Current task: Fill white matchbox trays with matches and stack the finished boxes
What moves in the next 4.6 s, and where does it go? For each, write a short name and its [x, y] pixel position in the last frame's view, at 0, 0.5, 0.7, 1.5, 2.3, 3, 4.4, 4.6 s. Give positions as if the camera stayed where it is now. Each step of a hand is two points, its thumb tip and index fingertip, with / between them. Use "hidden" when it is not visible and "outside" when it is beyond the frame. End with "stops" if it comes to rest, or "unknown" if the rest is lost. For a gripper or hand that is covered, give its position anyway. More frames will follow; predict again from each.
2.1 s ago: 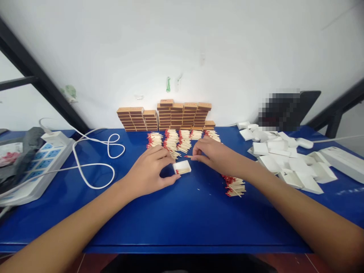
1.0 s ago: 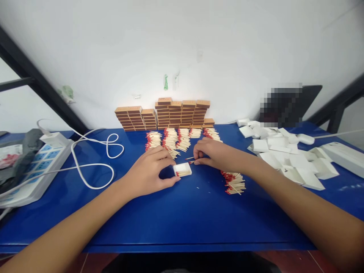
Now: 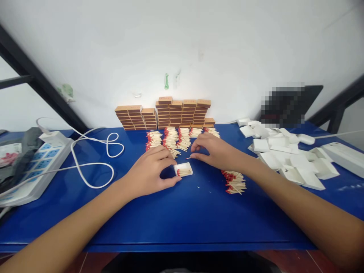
right hand: [191, 156]/[194, 156] [186, 150]/[189, 154] [187, 150]/[190, 153] [190, 157]/[194, 160] [189, 152]/[189, 152] [186, 151]/[187, 154] [190, 153]/[194, 155] [191, 152]/[194, 155]

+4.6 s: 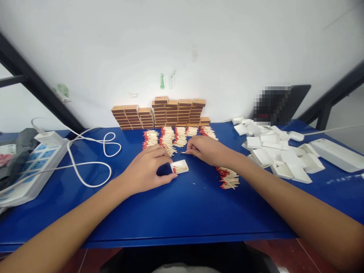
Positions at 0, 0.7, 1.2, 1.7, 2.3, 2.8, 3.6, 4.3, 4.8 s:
red-tipped match: hidden hidden [180, 146] [177, 162] hidden hidden hidden hidden hidden
red-tipped match: hidden hidden hidden hidden hidden [179, 146] [179, 160] hidden hidden
right hand: [187, 150]/[190, 153] [181, 145]/[183, 146] [185, 145]/[187, 149] [184, 160]/[186, 164] [182, 146]/[184, 149] [182, 145]/[184, 147] [185, 158]/[190, 162] [185, 146]/[186, 149] [185, 146]/[187, 149]

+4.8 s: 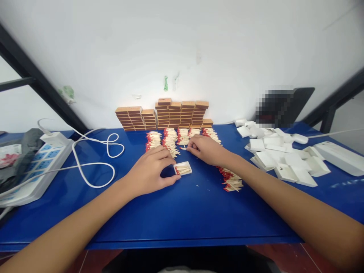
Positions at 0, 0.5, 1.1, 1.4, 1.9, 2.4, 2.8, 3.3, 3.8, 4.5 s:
red-tipped match: [184, 149] [184, 157] [181, 164] hidden hidden hidden hidden hidden hidden hidden
red-tipped match: hidden hidden hidden hidden [186, 148] [186, 152] [180, 164] hidden hidden hidden
right hand: [188, 148]/[190, 151] [188, 155]/[193, 160] [186, 160]/[189, 163] [184, 145]/[189, 146] [189, 147]/[193, 151] [189, 152]/[194, 156] [184, 162]/[188, 164] [185, 148]/[187, 150] [183, 147]/[185, 148] [186, 147]/[190, 150]

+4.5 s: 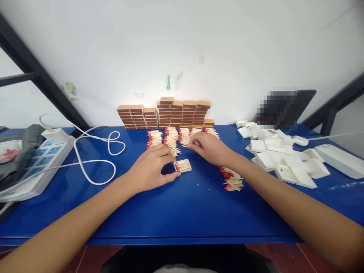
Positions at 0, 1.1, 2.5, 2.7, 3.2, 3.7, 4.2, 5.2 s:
red-tipped match: hidden hidden [184, 144] [184, 145] [184, 155] [179, 164] hidden hidden
right hand: [187, 146]/[191, 150] [188, 145]/[188, 146] [188, 144]/[187, 146] [187, 145]/[188, 148] [187, 153]/[190, 156] [183, 163]/[185, 166] [189, 144]/[185, 145] [190, 148]/[193, 151]

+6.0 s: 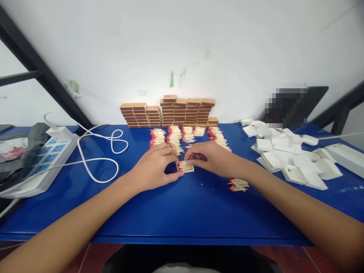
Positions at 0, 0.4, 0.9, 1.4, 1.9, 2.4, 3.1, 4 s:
red-tipped match: hidden hidden [189, 148] [191, 150] [191, 152] [185, 161] hidden hidden
right hand: [187, 162]/[188, 165] [186, 157]/[187, 160] [193, 147]/[194, 148] [194, 148]/[198, 151] [195, 151]/[200, 153] [189, 161]/[195, 162] [186, 162]/[195, 163] [189, 149]/[194, 149]

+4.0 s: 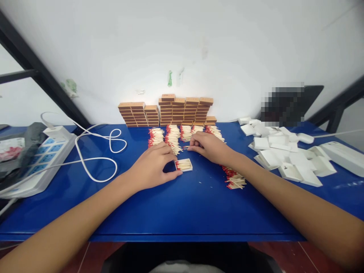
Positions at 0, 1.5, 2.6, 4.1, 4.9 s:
red-tipped match: [187, 147] [189, 146] [183, 161] hidden hidden
right hand: [188, 148]/[193, 148] [192, 144]/[193, 144] [189, 164]/[190, 168] [186, 164]/[188, 168] [190, 163]/[193, 165]

